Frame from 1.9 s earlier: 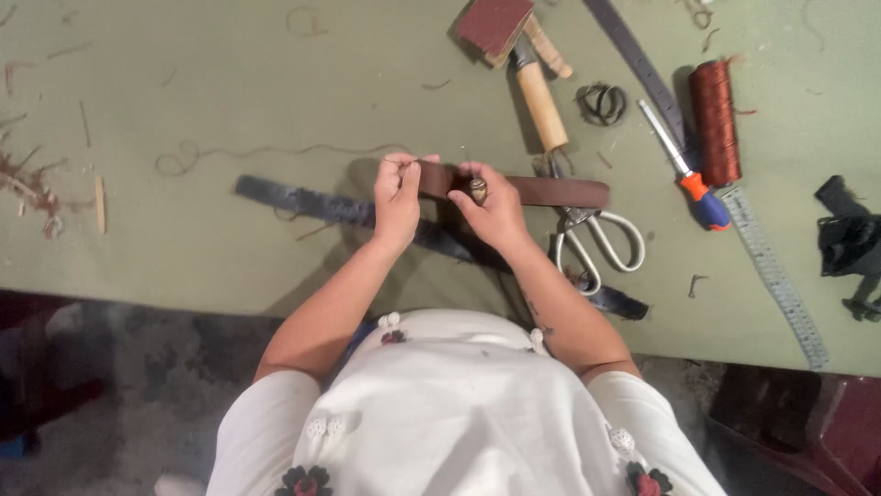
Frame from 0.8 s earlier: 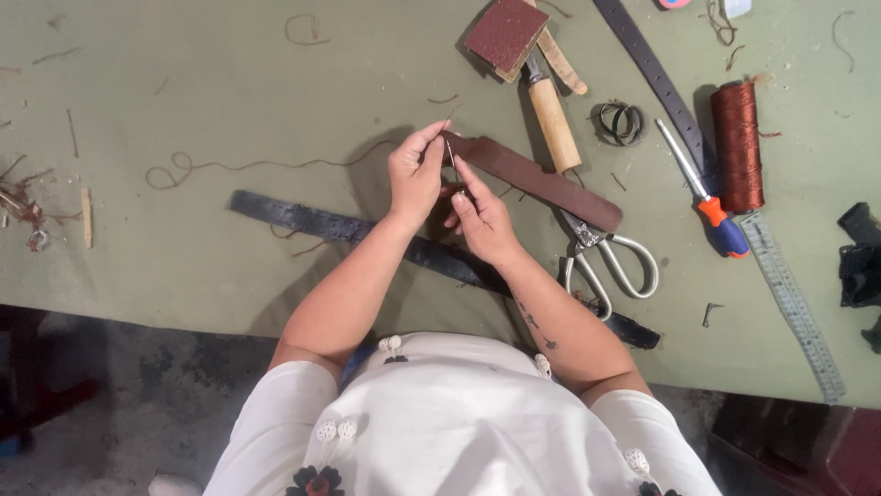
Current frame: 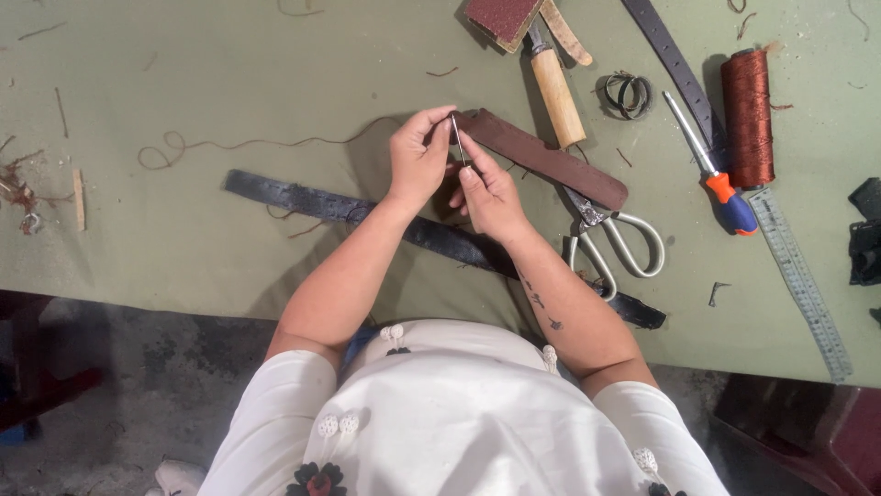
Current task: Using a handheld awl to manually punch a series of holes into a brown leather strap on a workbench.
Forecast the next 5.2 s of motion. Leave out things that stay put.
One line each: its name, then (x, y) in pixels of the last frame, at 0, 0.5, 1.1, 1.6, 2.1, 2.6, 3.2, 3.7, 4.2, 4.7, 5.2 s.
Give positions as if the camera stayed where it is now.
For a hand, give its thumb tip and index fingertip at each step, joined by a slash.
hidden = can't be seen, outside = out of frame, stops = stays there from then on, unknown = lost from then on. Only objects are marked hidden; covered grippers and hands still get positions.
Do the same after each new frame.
long brown thread: (282, 143) (282, 143) (282, 143) (280, 142) (286, 143) (254, 140) (278, 142) stops
left hand: (441, 121)/(452, 105) (449, 126)/(449, 103) (448, 126)/(458, 124) (460, 132)/(469, 131) (464, 134)/(469, 129) (488, 107)/(489, 107) (442, 124)/(439, 107) (464, 136)/(461, 132) (464, 137)/(461, 135) (445, 128)/(451, 132) (444, 119)/(447, 123)
right hand: (467, 167)/(463, 132) (466, 167)/(469, 126) (470, 174)/(484, 127) (472, 174)/(487, 125) (473, 169)/(475, 131) (449, 184)/(447, 149) (455, 179)/(477, 125) (466, 172)/(487, 125) (468, 173)/(483, 129) (462, 172)/(477, 124) (461, 175)/(469, 130)

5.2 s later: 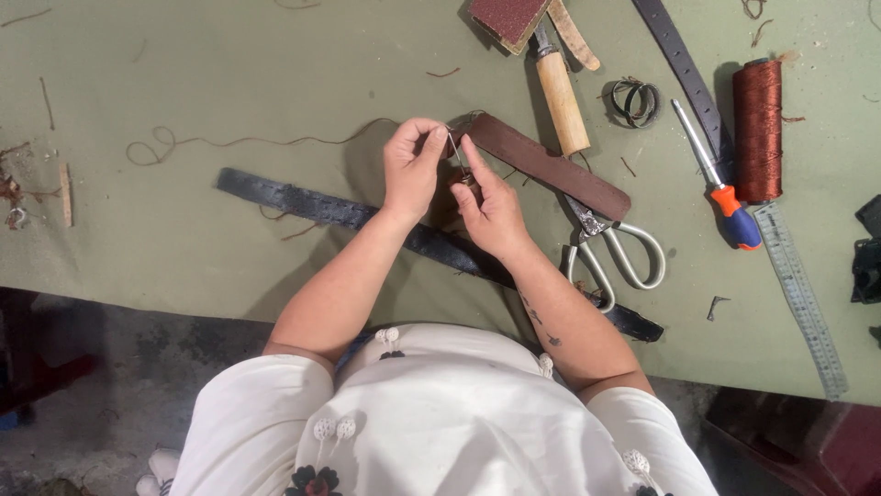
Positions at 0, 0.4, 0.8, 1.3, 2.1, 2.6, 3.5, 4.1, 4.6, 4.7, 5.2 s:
brown leather strap: (515, 149) (514, 148) (513, 149) (496, 145) (495, 134) (502, 144) (493, 139) (503, 140) (491, 138) stops
wooden-handled awl: (465, 176) (465, 175) (464, 178) (448, 192) (470, 187) (485, 180) (532, 205) (500, 210) (697, 292) (738, 306) (738, 293)
long brown thread: (275, 142) (274, 143) (273, 144) (257, 142) (254, 141) (267, 148) (263, 146) (280, 146) (622, 203) (633, 199) (509, 167)
left hand: (443, 128)/(446, 132) (450, 130)/(447, 120) (448, 132)/(452, 128) (386, 104)/(392, 107) (407, 106)/(410, 101) (436, 125)/(443, 115) (440, 133)/(448, 124) (454, 146)/(464, 141) (434, 130)/(442, 124) (432, 128)/(441, 122) (425, 119)/(432, 110)
right hand: (459, 185)/(468, 140) (459, 184)/(465, 142) (459, 185)/(470, 140) (443, 207)/(447, 160) (459, 190)/(457, 164) (476, 183)/(470, 163) (514, 181)/(513, 189) (484, 177)/(477, 170) (734, 245)/(752, 247) (814, 270)/(821, 278) (754, 255)/(782, 245)

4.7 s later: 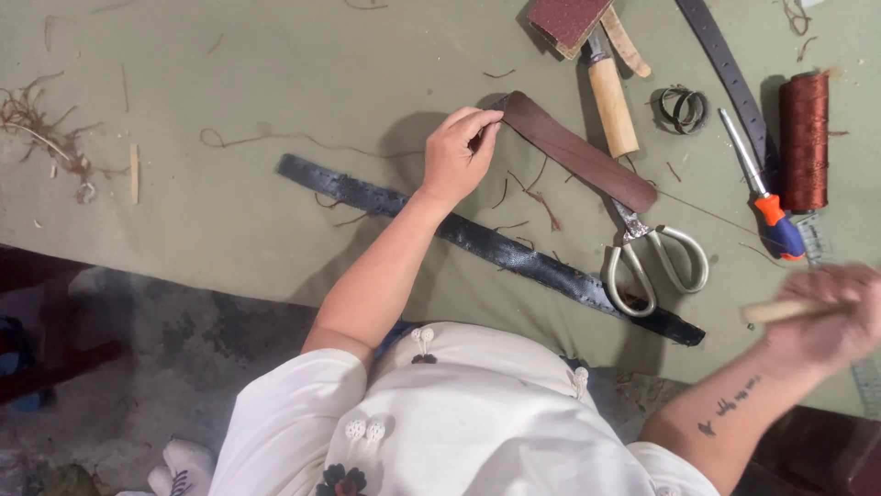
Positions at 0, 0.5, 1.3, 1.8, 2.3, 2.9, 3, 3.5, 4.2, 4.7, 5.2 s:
brown leather strap: (548, 135) (549, 131) (571, 140) (560, 130) (561, 135) (555, 133) (553, 133) (565, 138) (559, 135) (552, 137) (550, 137)
wooden-handled awl: (791, 310) (794, 295) (542, 190) (550, 179) (549, 180) (549, 180) (548, 180) (550, 176) (550, 184) (573, 242) (660, 261)
long brown thread: (681, 203) (558, 168) (399, 146) (396, 147) (402, 147) (400, 148) (398, 148) (525, 146) (517, 139) (545, 168) (632, 206)
left hand: (493, 124)/(502, 119) (488, 115)/(495, 106) (515, 144)/(524, 137) (510, 138)/(520, 130) (537, 172)/(537, 137) (518, 153)/(521, 121) (515, 146)/(517, 120) (510, 133)/(516, 127) (488, 115)/(498, 115) (487, 114)/(496, 112) (476, 106)/(483, 108)
right hand: (873, 275)/outside (810, 258)/(843, 248) (527, 157)/(521, 159) (527, 158)/(541, 135) (533, 152)/(534, 157) (530, 156)/(534, 160) (529, 156)/(534, 162) (530, 155)/(530, 159) (531, 161)/(530, 167) (571, 204)/(574, 212) (680, 222)/(683, 237)

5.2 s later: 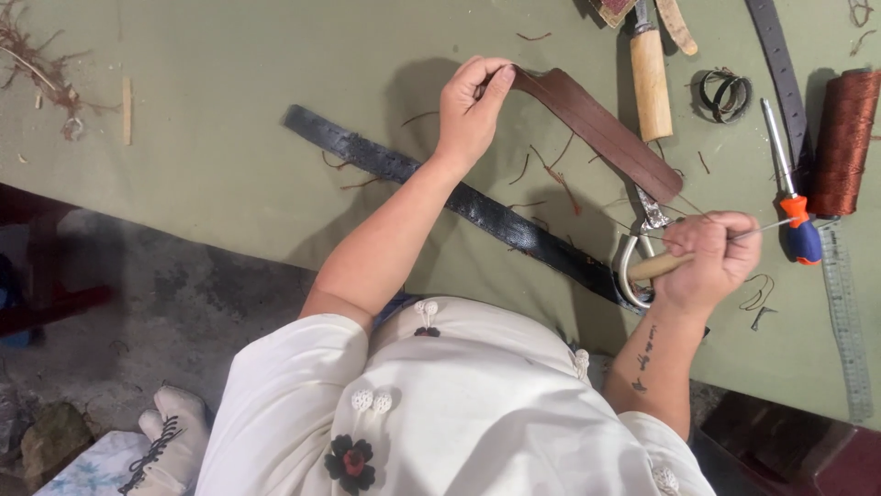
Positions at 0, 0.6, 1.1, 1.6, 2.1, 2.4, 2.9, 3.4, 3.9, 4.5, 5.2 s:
brown leather strap: (585, 114) (573, 116) (558, 112) (556, 110) (555, 109) (555, 108) (552, 106) (543, 99) (405, 10) (515, 79) (509, 62)
wooden-handled awl: (681, 258) (752, 270) (762, 267) (758, 266) (759, 267) (759, 266) (760, 267) (765, 266) (674, 247) (606, 165) (608, 167)
long brown thread: (661, 197) (713, 178) (694, 158) (689, 157) (686, 157) (685, 156) (687, 157) (579, 127) (606, 151) (751, 279) (745, 277)
left hand: (510, 72)/(516, 75) (503, 67)/(511, 69) (485, 56)/(488, 44) (479, 52)/(487, 55) (473, 52)/(467, 23) (473, 53)/(473, 20) (473, 52)/(479, 39) (462, 47)/(467, 36) (356, 10)/(364, 24) (570, 147)/(591, 120) (570, 137)/(592, 115)
right hand: (709, 219)/(711, 235) (821, 236)/(808, 250) (831, 234)/(814, 249) (830, 233)/(812, 245) (833, 234)/(812, 248) (831, 235)/(808, 248) (837, 236)/(817, 247) (833, 235)/(823, 245) (721, 202)/(726, 199) (583, 137)/(598, 120) (584, 143)/(589, 139)

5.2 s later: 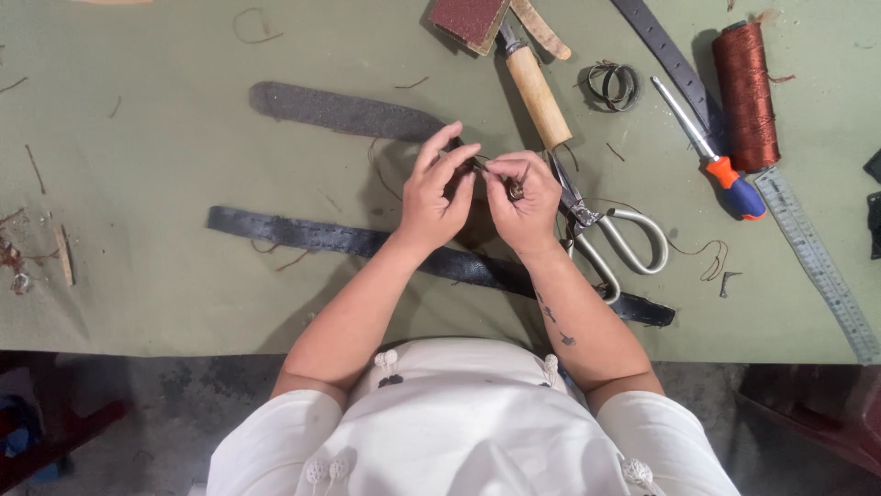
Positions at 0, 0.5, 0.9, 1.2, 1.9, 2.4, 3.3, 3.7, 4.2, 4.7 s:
brown leather strap: (385, 120) (391, 112) (375, 91) (358, 92) (373, 117) (353, 114) (354, 115) (355, 116) (389, 109) (387, 108)
wooden-handled awl: (513, 187) (515, 196) (511, 190) (469, 177) (511, 168) (467, 186) (463, 186) (465, 186) (463, 183) (455, 179)
long brown thread: (688, 252) (688, 249) (684, 246) (686, 249) (686, 249) (686, 249) (686, 249) (686, 249) (526, 165) (523, 165)
left hand: (467, 170)/(476, 147) (463, 171)/(467, 179) (427, 153)/(437, 150) (409, 143)/(404, 153) (442, 153)/(451, 154) (404, 142)/(415, 143) (416, 148)/(426, 149) (420, 149)/(429, 146) (429, 151)/(433, 140) (429, 150)/(441, 124)
right hand: (485, 170)/(486, 166) (491, 172)/(489, 170) (480, 177)/(485, 167) (455, 191)/(463, 160) (480, 172)/(486, 164) (468, 196)/(454, 173) (461, 192)/(448, 171) (459, 194)/(453, 170) (464, 188)/(452, 161) (458, 187)/(448, 162)

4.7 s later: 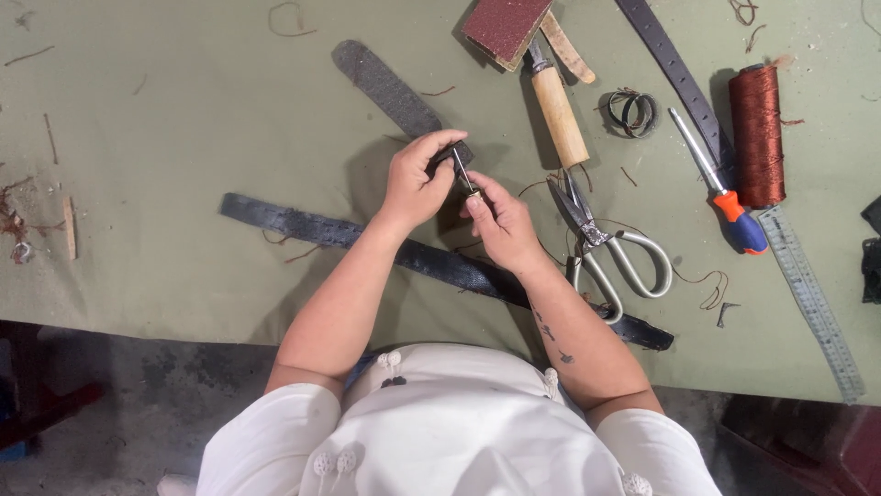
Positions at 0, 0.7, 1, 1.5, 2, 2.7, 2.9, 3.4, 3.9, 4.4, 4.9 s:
brown leather strap: (413, 116) (416, 116) (419, 118) (423, 121) (423, 121) (362, 128) (391, 156) (379, 151) (366, 148) (393, 158) (390, 162)
wooden-handled awl: (471, 190) (469, 196) (470, 195) (477, 195) (496, 185) (496, 183) (493, 186) (494, 184) (492, 186) (511, 190) (506, 193)
long brown thread: (537, 183) (534, 186) (538, 185) (538, 186) (542, 184) (619, 225) (619, 225) (519, 159) (536, 184) (320, 152) (234, 171)
left hand: (449, 160)/(464, 136) (456, 151)/(463, 149) (459, 154)/(467, 154) (468, 164)/(478, 165) (465, 159)/(463, 145) (442, 156)/(447, 123) (477, 164)/(487, 147) (475, 157)/(482, 154) (461, 165)/(465, 161) (181, 149)/(202, 144) (26, 148)/(42, 124)
right hand: (473, 198)/(466, 173) (469, 202)/(461, 180) (471, 200)/(463, 179) (475, 200)/(466, 181) (497, 188)/(487, 166) (497, 188)/(509, 152) (493, 194)/(517, 144) (490, 186)/(545, 140) (487, 189)/(494, 153) (507, 180)/(519, 143) (505, 180)/(516, 145)

